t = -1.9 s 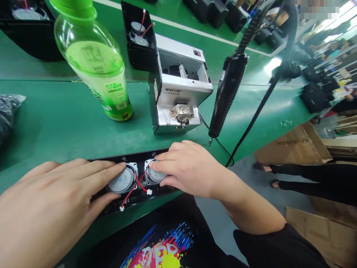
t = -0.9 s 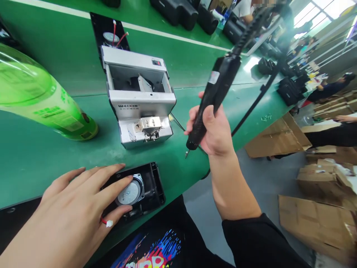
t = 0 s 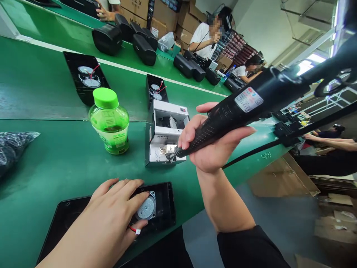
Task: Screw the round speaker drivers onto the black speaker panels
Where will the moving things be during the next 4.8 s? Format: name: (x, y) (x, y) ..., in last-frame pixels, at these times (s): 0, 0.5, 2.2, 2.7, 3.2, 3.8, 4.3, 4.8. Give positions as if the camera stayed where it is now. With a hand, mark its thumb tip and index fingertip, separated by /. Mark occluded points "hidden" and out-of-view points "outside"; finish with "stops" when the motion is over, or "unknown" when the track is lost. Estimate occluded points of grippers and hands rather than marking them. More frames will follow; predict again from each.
black electric screwdriver: (234, 112) (250, 124) hidden (210, 172) (254, 136) (238, 179) (224, 218) (214, 245)
left hand: (133, 213)/(146, 198) (133, 213)/(146, 198) (134, 210)/(146, 203) (138, 213)/(147, 201) (133, 214)/(142, 200) (136, 211)/(147, 201) (137, 210)/(145, 204) (137, 211)/(142, 207)
right hand: (265, 116)/(199, 112) (316, 124)/(216, 107) unknown

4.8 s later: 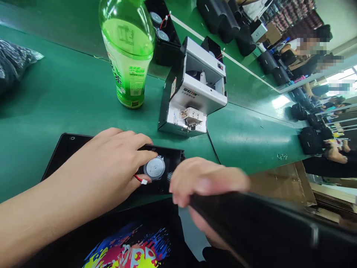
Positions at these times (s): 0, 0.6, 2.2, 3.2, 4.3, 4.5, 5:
black electric screwdriver: hidden (305, 195) hidden (261, 208) hidden hidden hidden
black speaker panel with two drivers: (120, 165) (118, 169) (125, 169) (119, 169) (121, 167) (120, 168) (120, 174)
left hand: (143, 170)/(149, 168) (144, 172)/(162, 162) (142, 188)/(151, 163) (147, 166)/(152, 167) (139, 173)/(151, 165) (135, 178)/(146, 169) (149, 200)/(156, 176)

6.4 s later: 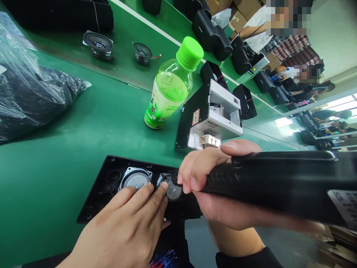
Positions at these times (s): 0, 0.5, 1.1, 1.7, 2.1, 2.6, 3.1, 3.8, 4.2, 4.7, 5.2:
black electric screwdriver: (265, 181) (272, 180) (273, 184) hidden hidden hidden hidden (276, 178) (258, 172) (241, 167) hidden
black speaker panel with two drivers: (139, 191) (140, 191) (140, 191) (155, 195) (155, 195) (155, 195) (140, 190) (139, 189) (141, 188) (141, 188) (152, 205)
left hand: (163, 219)/(167, 199) (165, 221)/(166, 200) (165, 218)/(168, 198) (165, 197)/(169, 197) (172, 207)/(176, 219) (173, 213)/(170, 220) (121, 191)/(133, 156) (125, 189)/(136, 158) (127, 187)/(138, 156) (129, 185)/(136, 154) (189, 204)/(189, 201)

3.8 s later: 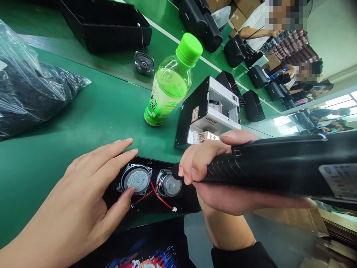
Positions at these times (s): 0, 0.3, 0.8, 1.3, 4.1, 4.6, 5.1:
black electric screwdriver: (268, 165) (252, 162) (237, 159) hidden (352, 112) hidden hidden
black speaker panel with two drivers: (139, 185) (141, 183) (141, 184) (153, 198) hidden (139, 180) (144, 179)
left hand: (126, 185)/(136, 154) (128, 182)/(138, 153) (130, 180)/(136, 150) (188, 196)/(189, 195) unknown

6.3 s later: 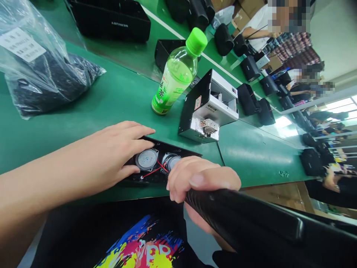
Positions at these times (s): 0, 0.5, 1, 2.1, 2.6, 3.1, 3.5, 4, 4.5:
black electric screwdriver: (257, 227) outside (354, 102) (292, 121) (261, 132) (247, 126) outside outside hidden
black speaker panel with two drivers: (151, 162) (150, 161) (153, 165) (170, 163) (167, 166) (165, 164) stops
left hand: (140, 163)/(151, 155) (138, 157)/(152, 152) (140, 164)/(150, 154) (172, 163)/(168, 162) (159, 168)/(165, 163) (156, 165)/(164, 161) (158, 166)/(164, 155) (161, 165)/(166, 156) (157, 167)/(163, 159)

